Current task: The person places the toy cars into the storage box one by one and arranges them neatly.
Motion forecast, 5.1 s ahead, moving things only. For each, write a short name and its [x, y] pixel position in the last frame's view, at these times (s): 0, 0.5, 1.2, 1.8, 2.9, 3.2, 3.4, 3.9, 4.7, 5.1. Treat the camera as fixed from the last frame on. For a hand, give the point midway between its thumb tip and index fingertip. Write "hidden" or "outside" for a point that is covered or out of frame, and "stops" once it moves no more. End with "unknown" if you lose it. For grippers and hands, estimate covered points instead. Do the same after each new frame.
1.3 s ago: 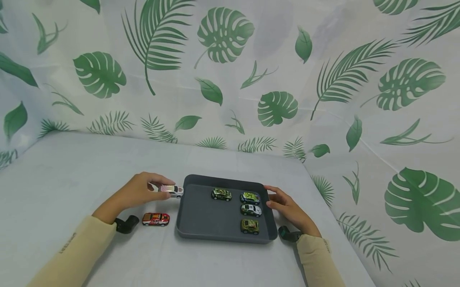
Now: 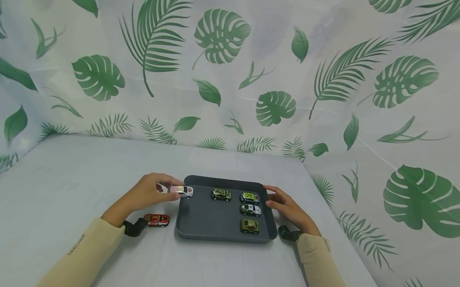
white and pink toy car: [181, 191] [190, 192] [202, 195] [213, 191] [223, 194] [224, 198] [224, 199] [223, 205] stops
left hand: [190, 191] [199, 192] [211, 195] [221, 191] [231, 194] [231, 198] [232, 200] [231, 205] [230, 203] [229, 198]

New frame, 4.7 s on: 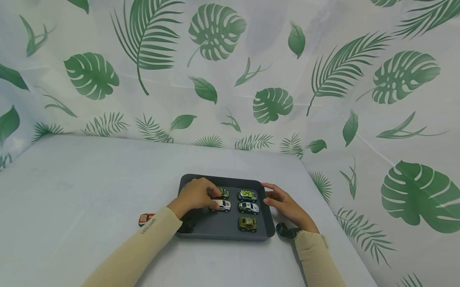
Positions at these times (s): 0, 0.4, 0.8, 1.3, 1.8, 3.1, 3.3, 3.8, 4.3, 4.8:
left hand: [228, 201] [227, 196] [225, 197] [219, 198] [210, 199] [185, 203] [180, 205] [175, 206] [165, 210] [165, 219]

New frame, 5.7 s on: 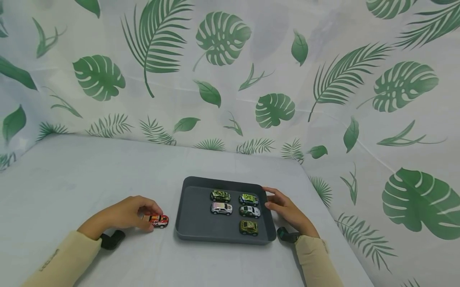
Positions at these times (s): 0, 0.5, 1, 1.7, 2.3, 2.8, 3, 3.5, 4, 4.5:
red and orange toy car: [156, 220] [155, 213] [155, 207] [165, 205] [178, 206] [189, 209] [194, 211] [205, 213] [212, 216] [218, 219]
left hand: [166, 222] [164, 216] [167, 209] [177, 207] [190, 208] [201, 210] [206, 212] [216, 215] [223, 217] [229, 221]

